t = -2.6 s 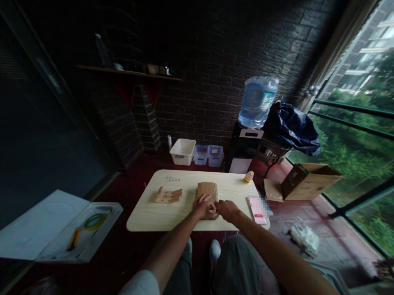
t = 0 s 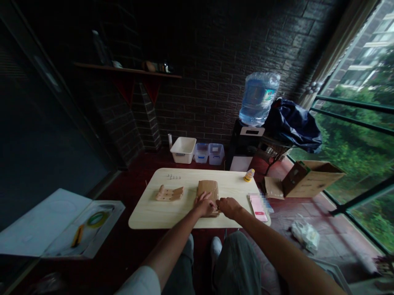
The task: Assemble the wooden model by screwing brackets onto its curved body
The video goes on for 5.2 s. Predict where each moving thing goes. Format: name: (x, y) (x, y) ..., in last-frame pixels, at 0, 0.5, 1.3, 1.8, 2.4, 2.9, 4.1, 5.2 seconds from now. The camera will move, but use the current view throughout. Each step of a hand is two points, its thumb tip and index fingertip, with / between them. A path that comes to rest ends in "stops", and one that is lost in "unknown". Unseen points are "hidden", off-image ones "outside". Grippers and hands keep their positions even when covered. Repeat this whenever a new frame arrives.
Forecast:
left hand: (214, 210)/(215, 210) (214, 210)/(215, 210) (216, 211)/(215, 210) (214, 207)/(214, 209) (212, 200)/(215, 204) (210, 209)/(211, 205) (207, 209)/(210, 202) (206, 207)/(206, 197)

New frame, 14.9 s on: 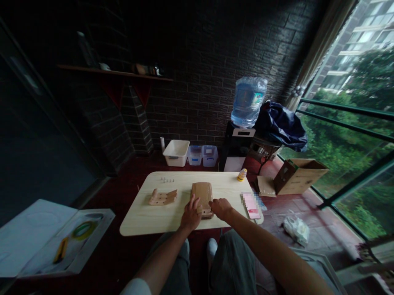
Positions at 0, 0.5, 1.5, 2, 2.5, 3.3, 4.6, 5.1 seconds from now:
small yellow and black screwdriver: (211, 209) (213, 209) (227, 207) (231, 219) (225, 214) (216, 208) stops
left hand: (200, 208)/(201, 199) (200, 208)/(200, 200) (201, 208)/(200, 199) (201, 214)/(201, 203) (208, 216)/(209, 208) stops
right hand: (215, 209)/(212, 207) (214, 210)/(214, 206) (232, 209)/(230, 210) (232, 218)/(229, 217) (228, 215)/(223, 216) (219, 210)/(215, 210) (216, 210)/(214, 207) (217, 208)/(216, 207)

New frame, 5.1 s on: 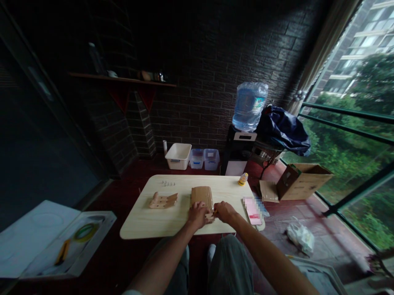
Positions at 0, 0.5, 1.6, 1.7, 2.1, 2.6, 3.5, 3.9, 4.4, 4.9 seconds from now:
small yellow and black screwdriver: (214, 212) (214, 213) (216, 212) (215, 212) (218, 208) (229, 211) (214, 212) stops
left hand: (210, 222)/(210, 215) (209, 221)/(210, 215) (209, 222)/(207, 211) (210, 221)/(207, 211) (209, 220)/(207, 213) (204, 213)/(206, 209) (203, 212)/(205, 205) (200, 214)/(204, 205) stops
right hand: (216, 213)/(216, 211) (217, 214)/(215, 212) (216, 214)/(215, 211) (217, 214)/(216, 211) (219, 209)/(218, 207) (233, 213)/(230, 211) (216, 214)/(213, 213) (213, 214)/(214, 210) (212, 215)/(213, 211) (212, 217)/(212, 212)

